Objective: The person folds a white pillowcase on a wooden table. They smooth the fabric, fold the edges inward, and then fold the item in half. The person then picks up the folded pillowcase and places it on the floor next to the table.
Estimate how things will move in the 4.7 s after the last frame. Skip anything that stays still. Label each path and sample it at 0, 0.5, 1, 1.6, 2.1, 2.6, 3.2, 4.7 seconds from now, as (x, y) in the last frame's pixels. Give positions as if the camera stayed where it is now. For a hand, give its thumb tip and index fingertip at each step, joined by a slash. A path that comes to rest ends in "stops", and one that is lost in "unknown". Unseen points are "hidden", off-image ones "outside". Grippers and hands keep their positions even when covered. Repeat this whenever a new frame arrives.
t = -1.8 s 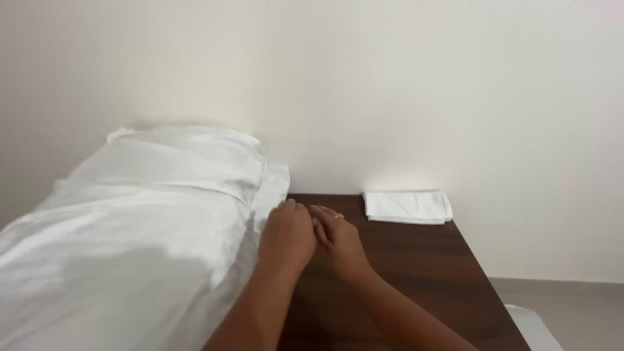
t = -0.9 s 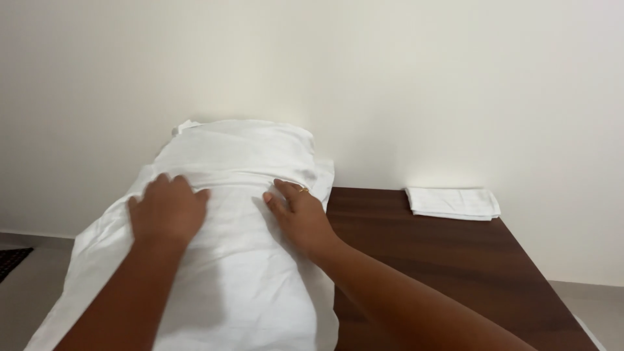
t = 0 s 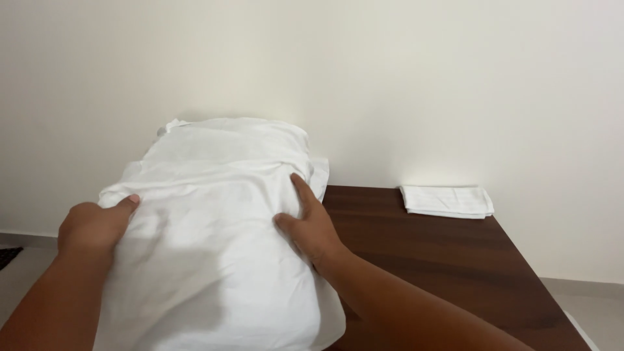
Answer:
white pillowcase: (219, 239) (278, 220) (370, 238) (415, 283) (403, 281) (398, 284) (395, 282) (392, 270)
left hand: (137, 199)/(110, 224) (188, 155)/(187, 158) (285, 187)/(273, 176) (331, 259)/(321, 252) (386, 294)/(362, 255) (397, 314)/(387, 290) (405, 304)/(403, 295) (382, 282)/(383, 280)
right hand: (277, 221)/(295, 177) (357, 183)/(356, 132) (452, 220)/(448, 168) (502, 287)/(492, 245) (459, 301)/(459, 277) (431, 310)/(430, 289) (425, 257)/(430, 259) (418, 251)/(420, 252)

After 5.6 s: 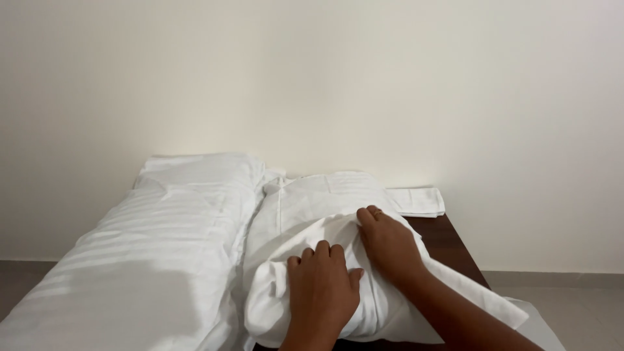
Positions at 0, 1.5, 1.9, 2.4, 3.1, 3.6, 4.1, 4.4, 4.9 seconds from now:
white pillowcase: (341, 258) (343, 261) (343, 261) (337, 258) (351, 249) (349, 195) (349, 151) (346, 151) (345, 157)
left hand: (358, 273)/(341, 261) (325, 288)/(318, 287) (338, 278)/(326, 307) (302, 258)/(267, 259) (283, 246)/(272, 248) (271, 177)/(262, 164) (274, 174)/(253, 153) (287, 139)/(256, 123) (292, 134)/(265, 124)
right hand: (362, 230)/(364, 223) (377, 266)/(380, 262) (389, 259)/(396, 281) (379, 252)/(410, 239) (397, 224)/(400, 218) (416, 160)/(423, 145) (419, 166)/(438, 144) (412, 144)/(427, 135) (407, 142)/(411, 131)

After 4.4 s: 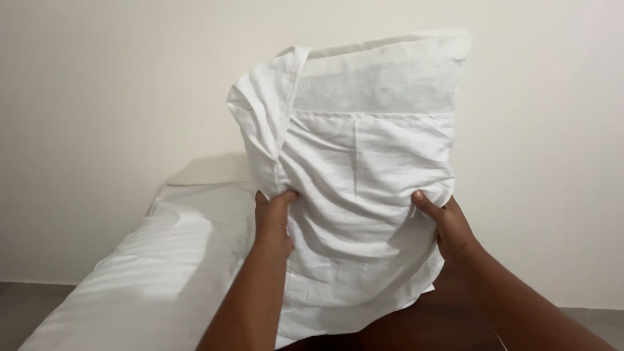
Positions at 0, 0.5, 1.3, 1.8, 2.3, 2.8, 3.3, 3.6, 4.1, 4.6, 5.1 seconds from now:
white pillowcase: (351, 200) (350, 205) (337, 307) (365, 321) (355, 293) (350, 295) (347, 286) (344, 274) (337, 275) (344, 278) (341, 280)
grey-white pillow: (380, 83) (380, 90) outside outside outside outside outside outside stops
left hand: (293, 192)/(266, 177) (298, 187)/(274, 177) (284, 244)/(265, 222) (301, 271)/(283, 252) (305, 293)/(283, 275) outside/(361, 303) outside/(369, 315) (324, 315)/(325, 301) (309, 320)/(309, 307) (326, 346)/(319, 324) outside
right hand: (414, 194)/(431, 182) (410, 191)/(415, 178) (446, 295)/(438, 289) (447, 317)/(442, 322) (415, 278)/(424, 252) (398, 301)/(408, 279) (397, 300)/(407, 285) (397, 305)/(407, 290) (360, 320)/(376, 288) (350, 336)/(343, 323) (359, 330)/(354, 317)

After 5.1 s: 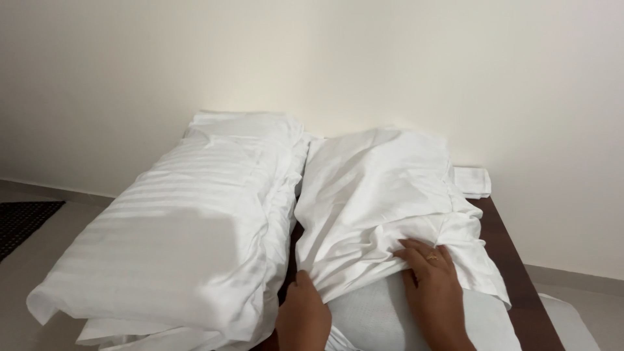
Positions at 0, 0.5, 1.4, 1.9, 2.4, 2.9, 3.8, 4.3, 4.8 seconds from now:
white pillowcase: (385, 214) (393, 203) (390, 202) (386, 202) (382, 199) (386, 188) (388, 189) (386, 179) (392, 177)
left hand: (311, 301)/(303, 281) (316, 260)/(319, 239) (373, 240)/(380, 228) (396, 257)/(395, 219) (401, 268)/(394, 264) (383, 236)/(368, 219) (304, 269)/(301, 247) (312, 285)/(306, 274) (365, 223)/(352, 213)
right hand: (402, 268)/(397, 254) (415, 264)/(411, 247) (428, 258)/(422, 238) (424, 257)/(429, 222) (496, 236)/(498, 235) (465, 228)/(478, 209) (377, 257)/(371, 216) (358, 223)/(374, 196) (387, 246)/(388, 225)

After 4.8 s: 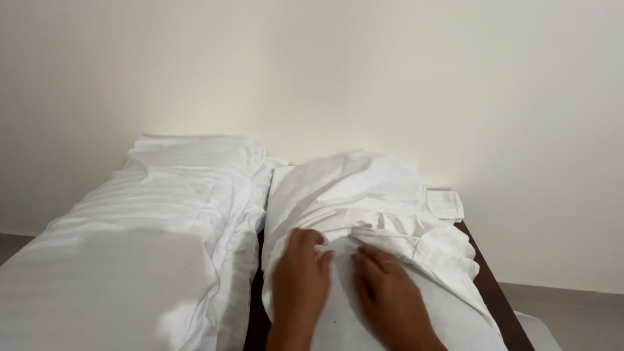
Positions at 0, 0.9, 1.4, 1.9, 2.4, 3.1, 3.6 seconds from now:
white pillowcase: (356, 205) (349, 217) (353, 212) (348, 214) (349, 208) (347, 203) (351, 213)
left hand: (330, 257)/(315, 245) (430, 319)/(405, 288) (429, 308)/(408, 278) (474, 340)/(434, 297) (388, 286)/(377, 259) (291, 275)/(284, 257) (295, 274)/(282, 256)
right hand: (354, 281)/(354, 256) (434, 241)/(435, 236) (459, 279)/(466, 276) (467, 296)/(470, 292) (456, 257)/(458, 243) (344, 254)/(342, 230) (366, 256)/(367, 248)

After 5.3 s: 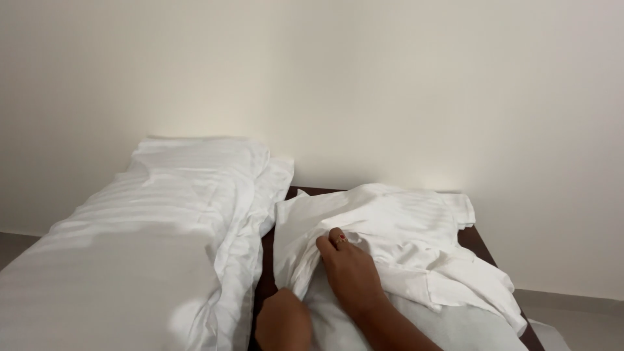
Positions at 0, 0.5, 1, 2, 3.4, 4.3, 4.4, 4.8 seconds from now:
white pillowcase: (385, 239) (387, 234) (391, 231) (378, 218) (363, 209) (379, 215) stops
right hand: (331, 256)/(329, 249) (329, 258)/(327, 247) (342, 252)/(342, 245) (419, 217)/(423, 217) (454, 215)/(451, 202) (311, 260)/(313, 250) (319, 251)/(320, 247) (320, 241)/(320, 237)

